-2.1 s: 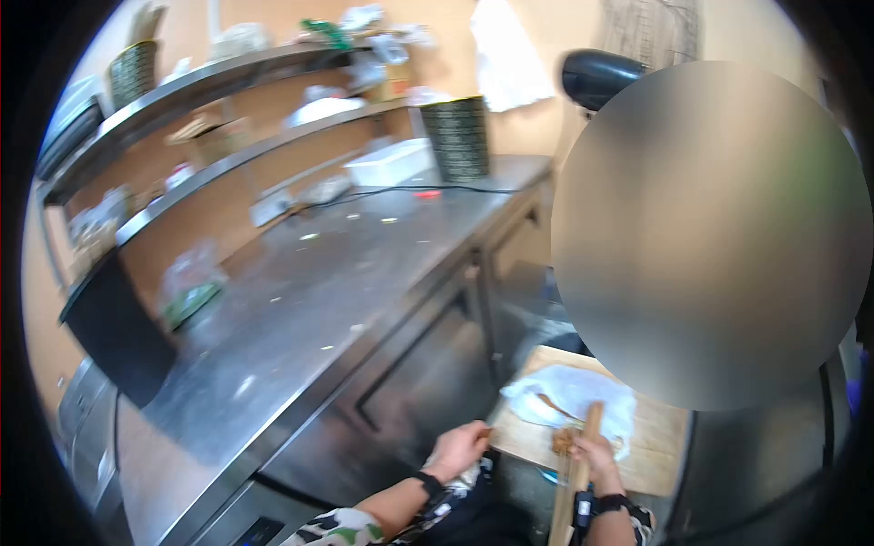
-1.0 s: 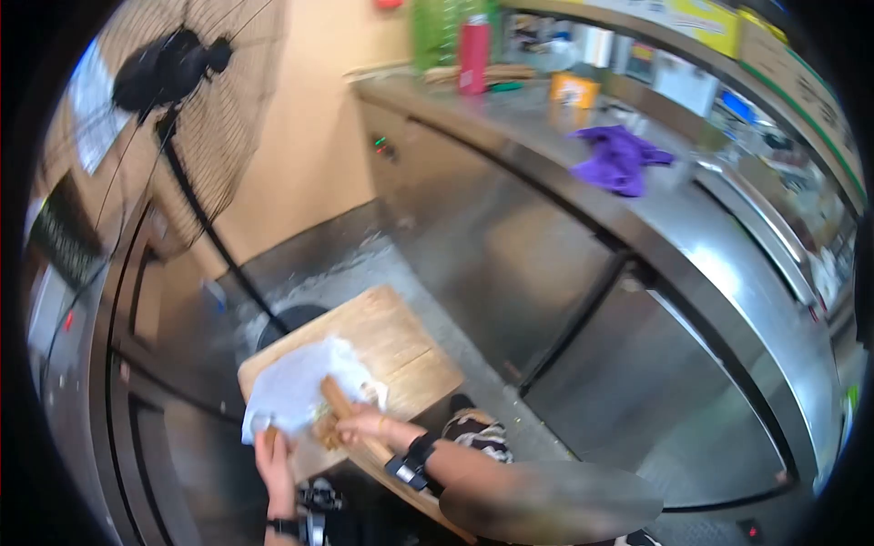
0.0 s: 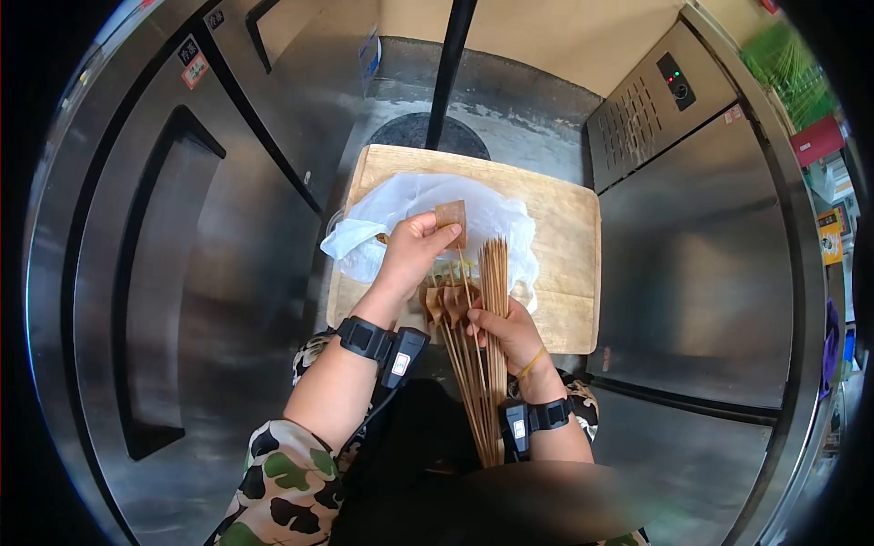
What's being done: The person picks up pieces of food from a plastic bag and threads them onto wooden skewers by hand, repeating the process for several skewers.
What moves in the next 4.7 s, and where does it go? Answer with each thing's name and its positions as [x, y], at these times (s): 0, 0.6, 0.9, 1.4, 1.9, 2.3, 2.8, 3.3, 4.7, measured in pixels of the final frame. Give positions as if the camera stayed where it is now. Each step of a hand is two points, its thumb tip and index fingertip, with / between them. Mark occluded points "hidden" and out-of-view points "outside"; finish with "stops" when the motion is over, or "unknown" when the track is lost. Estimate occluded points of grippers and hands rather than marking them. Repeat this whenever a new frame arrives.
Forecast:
brown tofu skin slice: [452, 222] [469, 233] [469, 234] [464, 256] [469, 254] [470, 255] [475, 294] [460, 295] hidden
left hand: [459, 226]/[465, 224] [466, 241]/[468, 239] [468, 233]/[469, 228] [462, 236]/[469, 245] [457, 234]/[466, 230] [464, 240]/[468, 235] [479, 291]/[482, 283] [468, 273]/[458, 273] [409, 249]/[404, 232]

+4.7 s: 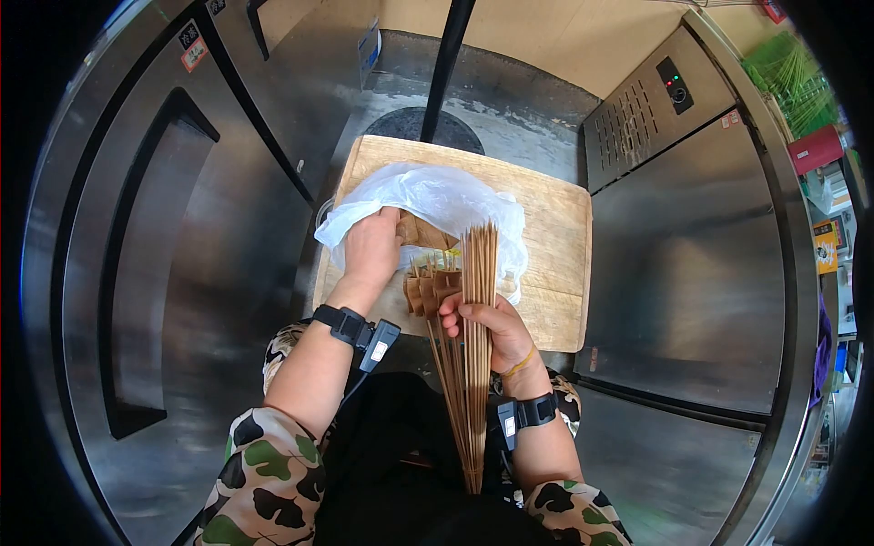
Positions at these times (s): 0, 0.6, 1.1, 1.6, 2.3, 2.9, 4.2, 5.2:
brown tofu skin slice: hidden hidden [413, 243] [416, 216] [412, 218] [415, 215] [445, 237] [436, 260]
left hand: [397, 239]/[393, 221] [394, 242]/[394, 241] [415, 249]/[414, 248] [419, 214]/[423, 211] [415, 213]/[419, 212] [420, 217]/[424, 206] [439, 239]/[436, 231] [436, 241]/[438, 248]
right hand: [464, 309]/[452, 305] [458, 308]/[447, 303] [455, 302]/[450, 303] [448, 300]/[446, 295] [440, 303]/[443, 294] stops

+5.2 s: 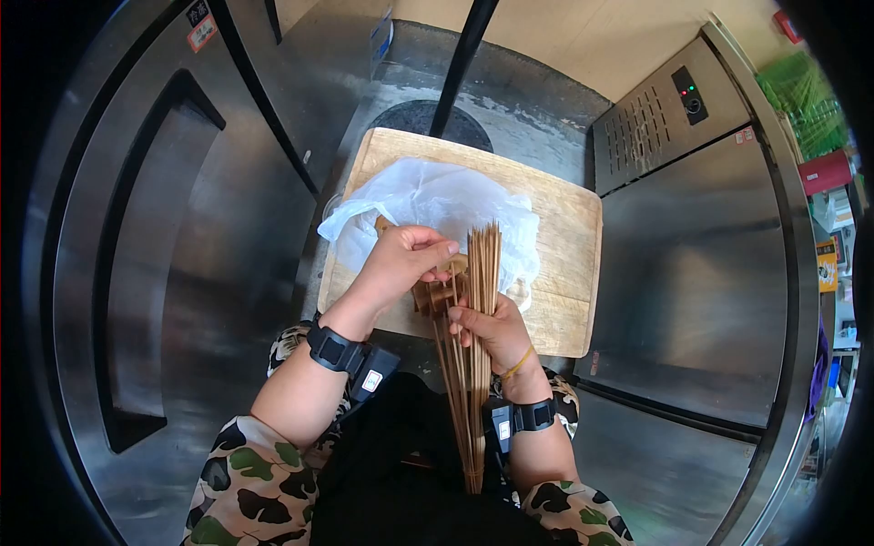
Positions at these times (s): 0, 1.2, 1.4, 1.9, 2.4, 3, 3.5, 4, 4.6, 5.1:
bundle of wooden skewers: [474, 351] [479, 350] [479, 354] [486, 364] [492, 359] [488, 359] [485, 359] [481, 359] stops
brown tofu skin slice: [452, 265] [464, 252] [466, 260] [470, 294] [447, 295] [441, 296] stops
left hand: [453, 245]/[454, 252] [459, 253]/[455, 235] [460, 263]/[452, 250] [468, 297]/[460, 281] [434, 261]/[433, 247] [412, 237]/[420, 220] [411, 239]/[415, 232] [404, 231]/[403, 223] [455, 241]/[454, 226] [459, 239]/[457, 221]
right hand: [454, 311]/[458, 306] [458, 313]/[465, 308] [461, 317]/[467, 312] [471, 319]/[469, 307] [487, 316]/[467, 312] [479, 319]/[458, 312] [476, 317]/[460, 315] [470, 318]/[466, 319] [460, 320]/[464, 308] [467, 304]/[464, 300]

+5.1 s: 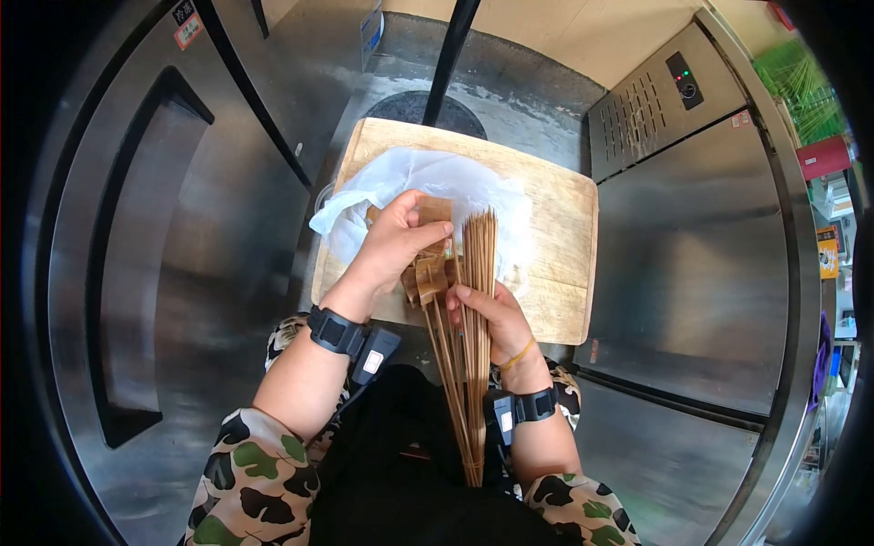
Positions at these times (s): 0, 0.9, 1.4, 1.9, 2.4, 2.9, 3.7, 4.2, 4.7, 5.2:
brown tofu skin slice: [434, 217] [433, 203] [432, 203] [428, 211] [440, 232] [438, 227] [462, 274] [452, 279] hidden hidden
left hand: [450, 225]/[448, 206] [432, 194]/[438, 183] [433, 200]/[441, 188] [427, 201]/[433, 184] [437, 214]/[447, 215] [427, 206]/[438, 199] [464, 272]/[472, 259] [459, 257]/[457, 256] [401, 229]/[400, 214] [401, 230]/[398, 219]
right hand: [459, 290]/[457, 286] [449, 296]/[452, 289] [451, 296]/[455, 291] [447, 296]/[452, 291] [454, 295]/[457, 292] [452, 295]/[456, 293] [467, 294]/[464, 282] [491, 302]/[480, 305] [464, 297]/[453, 291] [461, 300]/[457, 296]

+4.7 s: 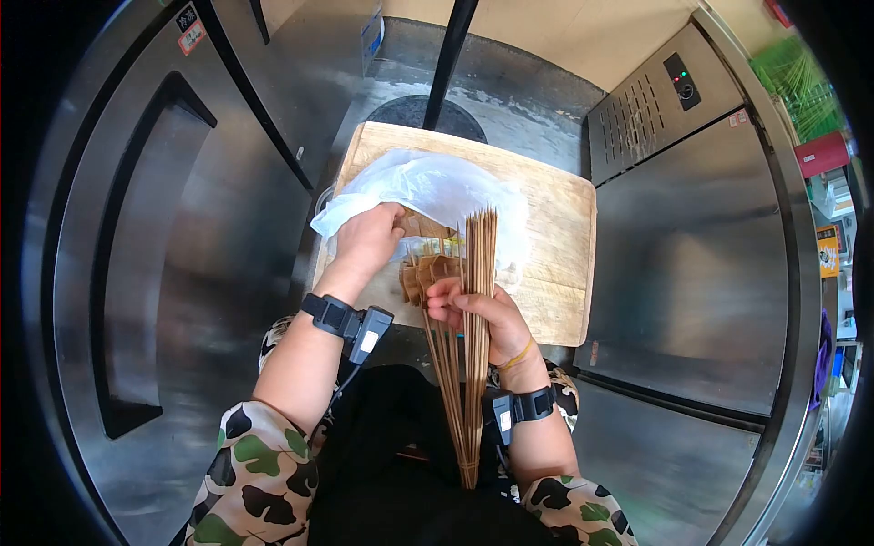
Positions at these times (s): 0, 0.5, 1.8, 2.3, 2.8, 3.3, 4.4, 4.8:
brown tofu skin slice: hidden hidden hidden [403, 186] [420, 199] [421, 207] [438, 252] [435, 232]
left hand: [399, 231]/[398, 216] [399, 231]/[396, 221] [393, 226]/[391, 221] [405, 183]/[405, 185] [421, 200]/[414, 204] [425, 202]/[428, 188] [433, 229]/[443, 233] [422, 213]/[434, 204]
right hand: [459, 296]/[449, 291] [456, 299]/[452, 296] [456, 297]/[456, 289] [441, 296]/[439, 292] [435, 294]/[435, 293] [436, 296]/[439, 292] stops

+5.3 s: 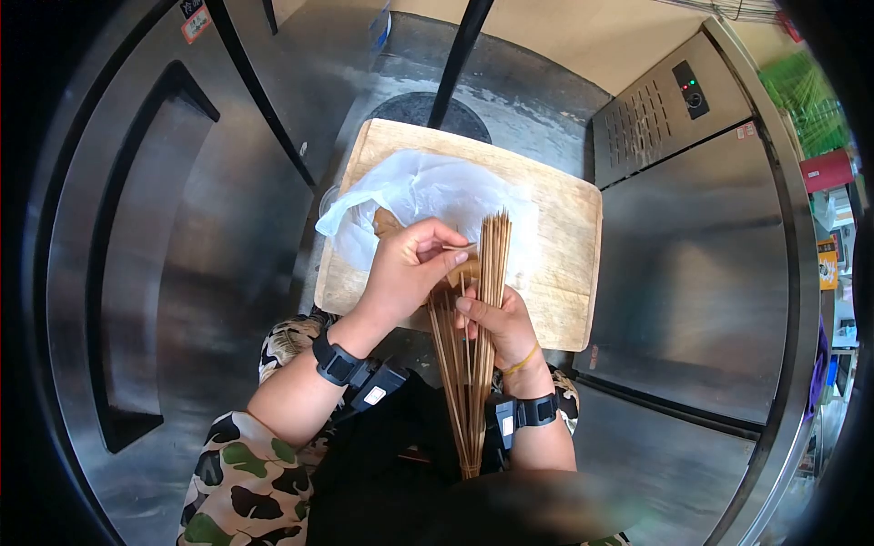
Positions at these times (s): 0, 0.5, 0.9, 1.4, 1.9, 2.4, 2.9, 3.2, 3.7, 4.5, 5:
brown tofu skin slice: hidden hidden hidden hidden hidden [412, 227] [417, 205] [426, 209] [455, 243] [440, 237] [445, 255]
left hand: [463, 253]/[463, 245] [458, 266]/[448, 265] [440, 229]/[434, 238] [407, 236]/[404, 222] [406, 234]/[401, 229] [408, 227]/[401, 219] [414, 193]/[417, 193] [422, 201]/[423, 200] [446, 235]/[444, 227] [440, 218]/[443, 218] [436, 230]/[444, 239]
right hand: [462, 301]/[466, 298] [478, 297]/[478, 294] [468, 298]/[456, 298] [469, 301]/[460, 299] [461, 302]/[459, 300] [465, 301]/[462, 298] [449, 301]/[449, 296] [444, 301]/[445, 296] [448, 298]/[449, 295] stops

